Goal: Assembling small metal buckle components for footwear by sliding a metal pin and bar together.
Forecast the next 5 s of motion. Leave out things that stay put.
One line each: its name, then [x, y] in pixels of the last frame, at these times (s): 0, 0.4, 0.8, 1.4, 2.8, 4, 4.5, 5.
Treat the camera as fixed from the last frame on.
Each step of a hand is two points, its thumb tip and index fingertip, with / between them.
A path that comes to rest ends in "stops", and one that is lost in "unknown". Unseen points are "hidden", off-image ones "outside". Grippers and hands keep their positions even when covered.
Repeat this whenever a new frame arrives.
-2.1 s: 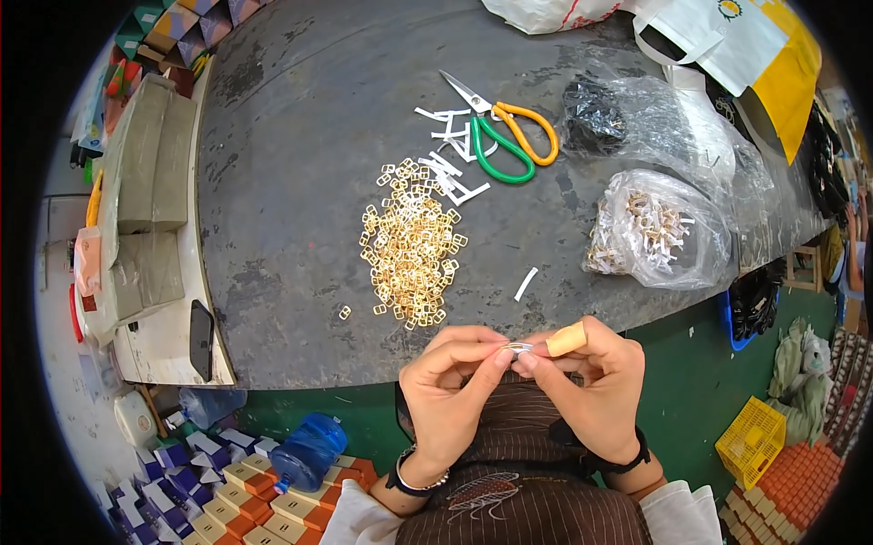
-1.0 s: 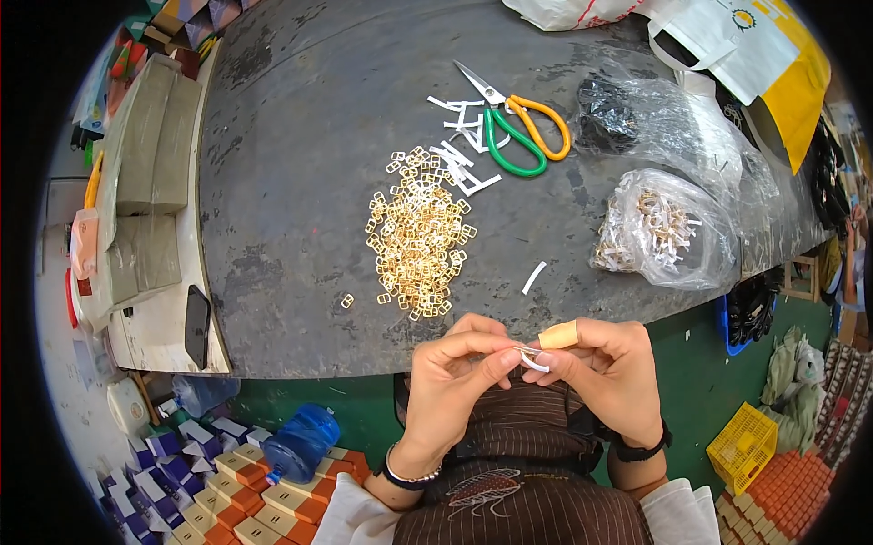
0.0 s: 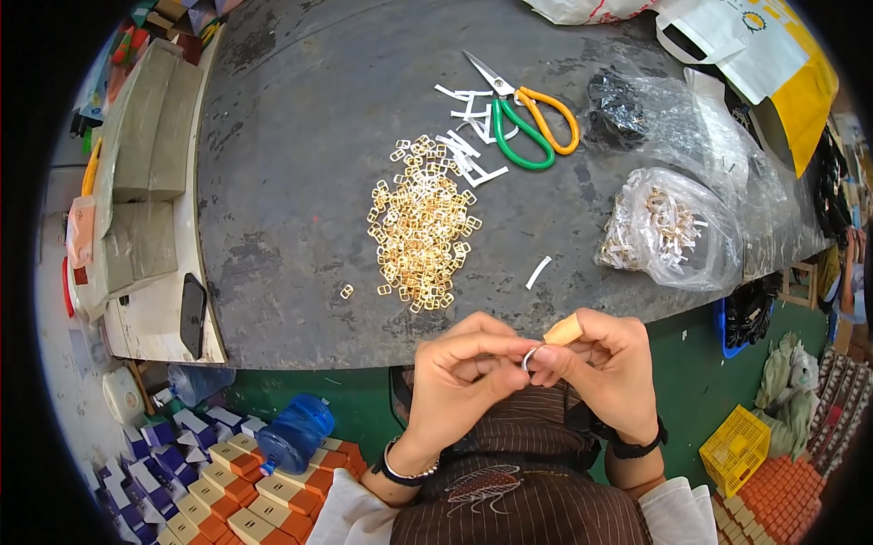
small gold buckle: [535, 350] [528, 342] [526, 347] [532, 346] [554, 380] [545, 380] [536, 369] [544, 377]
short white strip: [527, 358] [507, 345] [500, 343] [504, 349] [543, 398] [532, 396] [525, 384] [533, 394]
left hand: [526, 364]/[535, 344] [518, 352]/[525, 338] [510, 349]/[519, 340] [513, 352]/[516, 346] [542, 386]/[541, 383] [533, 385]/[531, 379] [527, 382]/[516, 377] [529, 383]/[531, 375]
right hand: [541, 348]/[539, 350] [534, 344]/[530, 350] [530, 353]/[533, 367] [535, 351]/[554, 368] [556, 378]/[553, 395] [542, 384]/[545, 399] [539, 370]/[532, 384] [541, 380]/[547, 386]

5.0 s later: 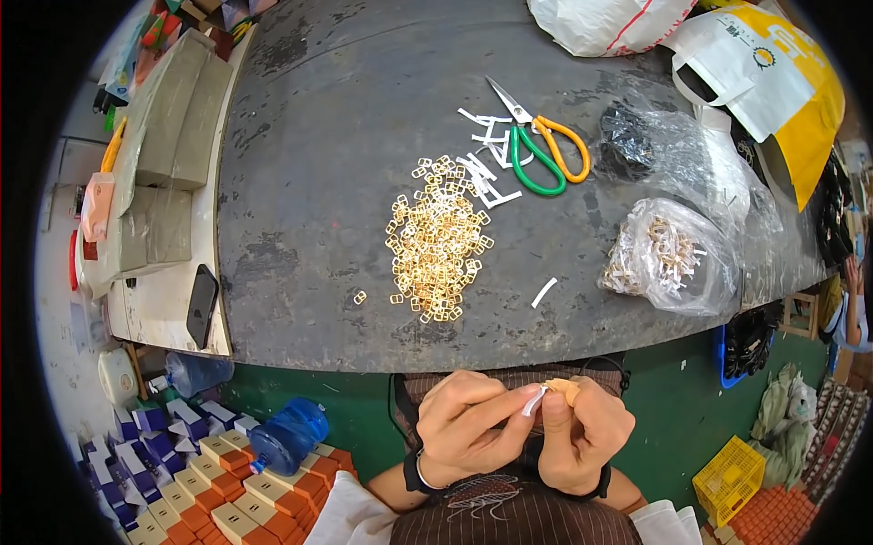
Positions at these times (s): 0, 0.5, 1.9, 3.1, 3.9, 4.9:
small gold buckle: [544, 387] [548, 388] [548, 362] [549, 381] [541, 381] hidden
short white strip: [533, 402] [532, 405] [552, 354] [559, 378] [552, 376] hidden
left hand: [530, 392]/[532, 383] [532, 390]/[533, 384] [534, 378]/[533, 365] [546, 389]/[540, 379] [535, 385]/[531, 384] [524, 354]/[523, 361]
right hand: [541, 389]/[546, 396] [541, 392]/[547, 402] [545, 377]/[567, 339] [550, 387]/[551, 365] [544, 385]/[542, 364] [556, 351]/[559, 347]

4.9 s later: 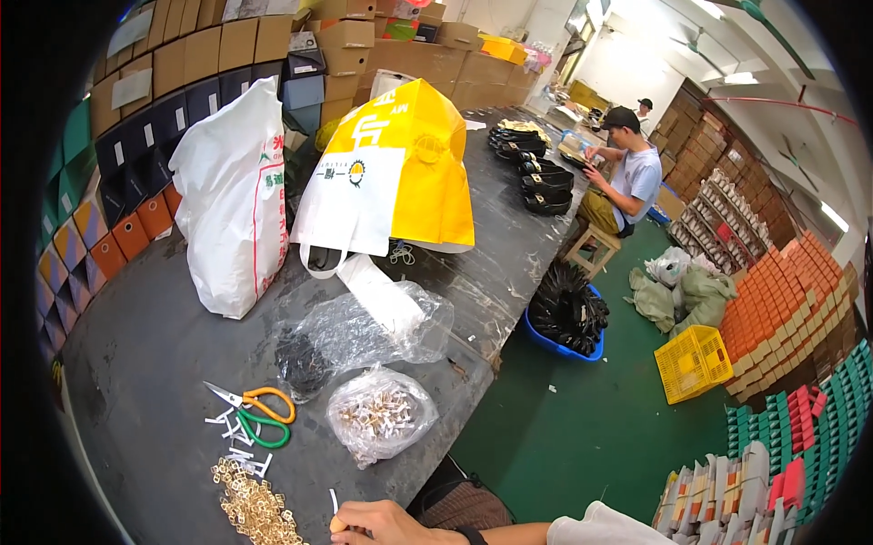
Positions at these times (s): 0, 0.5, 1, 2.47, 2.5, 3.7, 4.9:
small gold buckle: hidden hidden hidden [302, 522] [303, 523] outside outside
short white strip: [334, 500] [334, 500] [334, 500] [339, 504] [339, 503] outside outside
left hand: outside [343, 535]/[351, 541] [364, 537]/[359, 531] [303, 527]/[299, 525] [303, 529]/[302, 526] outside/[329, 535] outside/[339, 539]
right hand: [339, 536]/[343, 532] [343, 520]/[343, 521] [361, 513]/[362, 511] [350, 499]/[350, 496] [351, 499]/[351, 496] [347, 542]/[339, 535] [346, 542]/[331, 513]

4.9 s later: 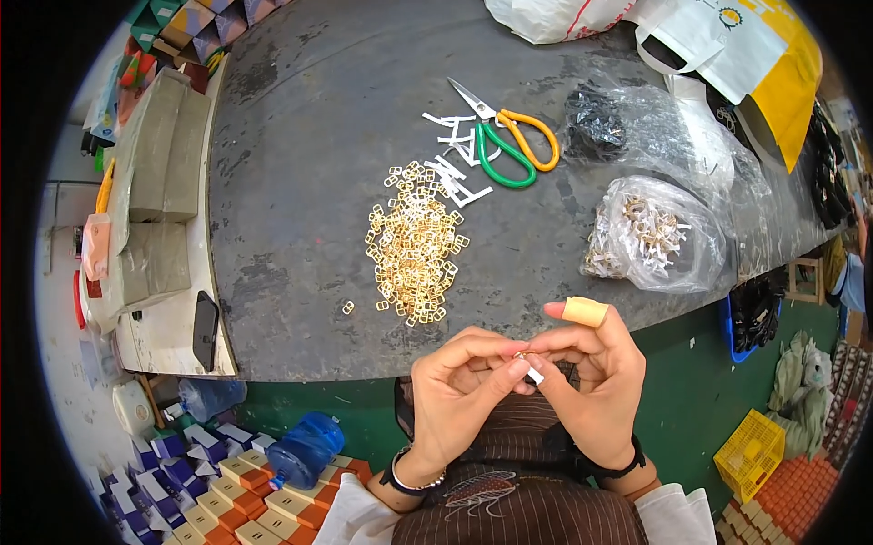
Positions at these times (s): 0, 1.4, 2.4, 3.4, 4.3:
short white strip: [533, 373] [513, 361] [510, 367] [494, 352] [483, 360]
left hand: [515, 363]/[522, 345] [495, 365]/[496, 353] [483, 361]/[490, 356] [501, 371]/[509, 349] [495, 363]/[502, 344]
right hand: [533, 358]/[550, 309] [524, 373]/[531, 363] [521, 368]/[518, 346] [520, 362]/[524, 356] [515, 360]/[517, 354]

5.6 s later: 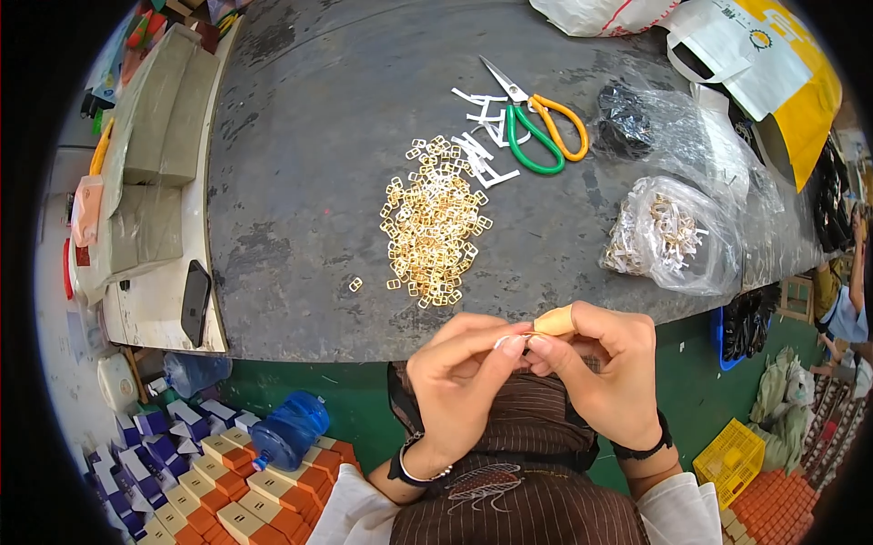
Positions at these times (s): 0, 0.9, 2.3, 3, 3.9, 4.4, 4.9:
small gold buckle: [528, 335] [526, 339] [529, 352] [520, 329] [539, 336] [541, 348] [533, 346]
short white strip: [502, 342] [507, 342] [529, 373] [536, 323] [546, 331] [546, 329] [545, 336]
left hand: [513, 341]/[519, 320] [497, 337]/[498, 338] [510, 366]/[516, 349] [515, 347]/[518, 334] [527, 355]/[524, 335] [534, 359]/[532, 340] [531, 356]/[526, 343]
right hand: [535, 340]/[532, 330] [530, 350]/[541, 354] [536, 363]/[535, 348] [552, 357]/[566, 324] [557, 350]/[553, 334] [551, 342]/[551, 303] [549, 352]/[539, 329]

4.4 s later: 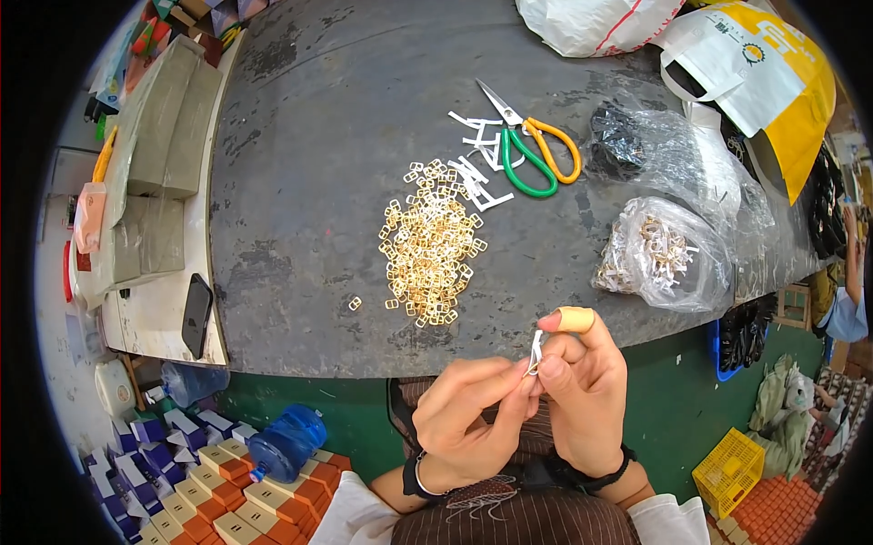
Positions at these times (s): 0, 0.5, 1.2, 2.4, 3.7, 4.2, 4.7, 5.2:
small gold buckle: hidden hidden hidden hidden hidden [506, 345] [511, 366] [522, 387]
short white strip: [498, 200] [498, 200] [498, 200] [498, 200] [553, 312] [548, 351] [545, 361] [536, 389]
left hand: [525, 377]/[523, 360] [522, 374]/[518, 362] [500, 351]/[488, 371] [450, 325]/[442, 319] [473, 309]/[477, 294] [496, 356]/[502, 328] [512, 377]/[505, 370] [519, 394]/[527, 396]
right hand: [541, 362]/[541, 324] [539, 371]/[529, 349] [515, 346]/[507, 343] [692, 256]/[693, 247] [557, 316]/[550, 309] [552, 353]/[545, 343] [551, 363]/[545, 351] [540, 387]/[534, 369]

